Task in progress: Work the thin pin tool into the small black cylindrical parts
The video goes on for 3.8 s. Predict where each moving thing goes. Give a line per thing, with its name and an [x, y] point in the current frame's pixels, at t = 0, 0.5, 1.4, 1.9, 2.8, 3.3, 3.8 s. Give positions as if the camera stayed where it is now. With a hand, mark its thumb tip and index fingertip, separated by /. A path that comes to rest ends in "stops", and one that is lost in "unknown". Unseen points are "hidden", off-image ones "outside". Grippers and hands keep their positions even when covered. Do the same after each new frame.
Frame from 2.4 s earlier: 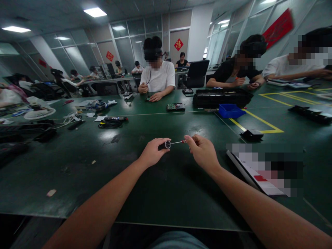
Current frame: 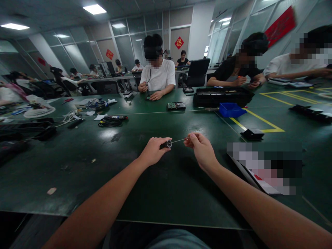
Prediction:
left hand: [170, 148]/[173, 139] [169, 148]/[171, 138] [168, 148]/[171, 139] [168, 146]/[172, 137] [167, 149]/[171, 140] [166, 145]/[166, 137] [169, 142]/[169, 143]
right hand: [190, 133]/[187, 136] [185, 135]/[188, 144] [187, 137]/[184, 137] [194, 131]/[191, 137] [188, 135]/[186, 139] [190, 134]/[188, 136] [193, 132]/[189, 134]

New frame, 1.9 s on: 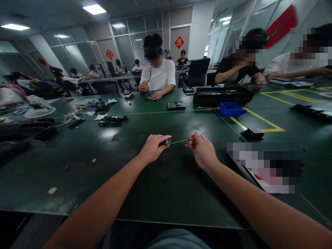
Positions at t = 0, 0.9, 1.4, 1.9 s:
left hand: [168, 145]/[172, 137] [167, 149]/[171, 140] [166, 145]/[166, 137] [169, 142]/[169, 143]
right hand: [194, 131]/[191, 137] [188, 135]/[186, 139] [190, 133]/[188, 136] [193, 132]/[190, 134]

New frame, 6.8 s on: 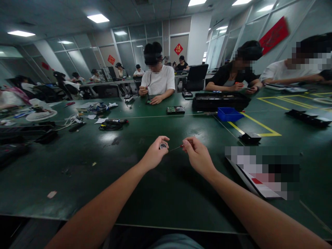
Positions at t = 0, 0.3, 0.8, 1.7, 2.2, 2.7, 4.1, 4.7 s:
small black cylindrical part: [163, 147] [164, 149] [164, 147] [164, 147] [164, 148] [163, 147] [163, 146] [166, 153]
left hand: [166, 152]/[170, 141] [166, 153]/[170, 147] [167, 151]/[169, 143] [168, 151]/[170, 142] [168, 152]/[170, 144] [167, 152]/[170, 143] [166, 150]/[168, 141] [173, 156]/[173, 152]
right hand: [184, 141]/[182, 144] [181, 143]/[179, 146] [188, 139]/[185, 139] [188, 138]/[186, 139] [181, 141]/[189, 153] [181, 146]/[180, 146] [191, 136]/[189, 139] [190, 137]/[187, 138]

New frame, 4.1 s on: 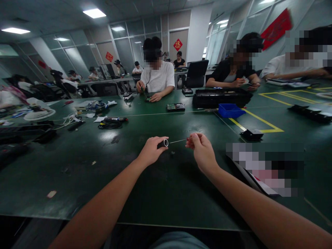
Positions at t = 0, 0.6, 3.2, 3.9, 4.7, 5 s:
thin pin tool with red handle: [185, 140] [185, 139] [182, 142] [183, 141] [183, 142] [180, 145]
small black cylindrical part: [163, 144] [167, 151] hidden hidden hidden hidden
small black cylindrical part: hidden hidden hidden [111, 127] [165, 146] [164, 146]
left hand: [167, 148]/[169, 139] [174, 154]/[174, 150] unknown
right hand: [192, 133]/[190, 136] [191, 134]/[188, 136] [188, 136]/[184, 139] [189, 136]/[185, 138] [186, 136]/[184, 139] [182, 140]/[181, 143]

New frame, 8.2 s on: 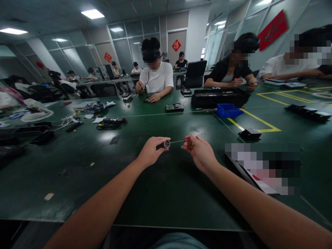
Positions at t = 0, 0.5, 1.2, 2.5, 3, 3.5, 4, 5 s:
left hand: [167, 148]/[171, 139] [167, 150]/[171, 140] [167, 149]/[169, 140] [167, 149]/[170, 140] [167, 152]/[170, 144] [167, 153]/[171, 144] [163, 143]/[164, 135] [172, 152]/[172, 153]
right hand: [190, 133]/[187, 138] [187, 135]/[185, 138] [182, 139]/[183, 144] [189, 134]/[186, 137] stops

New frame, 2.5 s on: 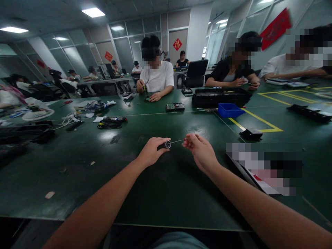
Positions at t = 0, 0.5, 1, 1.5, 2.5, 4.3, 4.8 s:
small black cylindrical part: [165, 145] [165, 148] [165, 148] [161, 139] hidden hidden hidden
left hand: [168, 149]/[171, 140] [167, 152]/[171, 143] [168, 152]/[171, 143] [164, 143]/[164, 134] [172, 151]/[172, 152] unknown
right hand: [189, 133]/[186, 137] [189, 134]/[186, 137] [187, 136]/[185, 139] [188, 136]/[186, 138] [188, 135]/[186, 137] [184, 138]/[182, 140] [183, 139]/[182, 141]

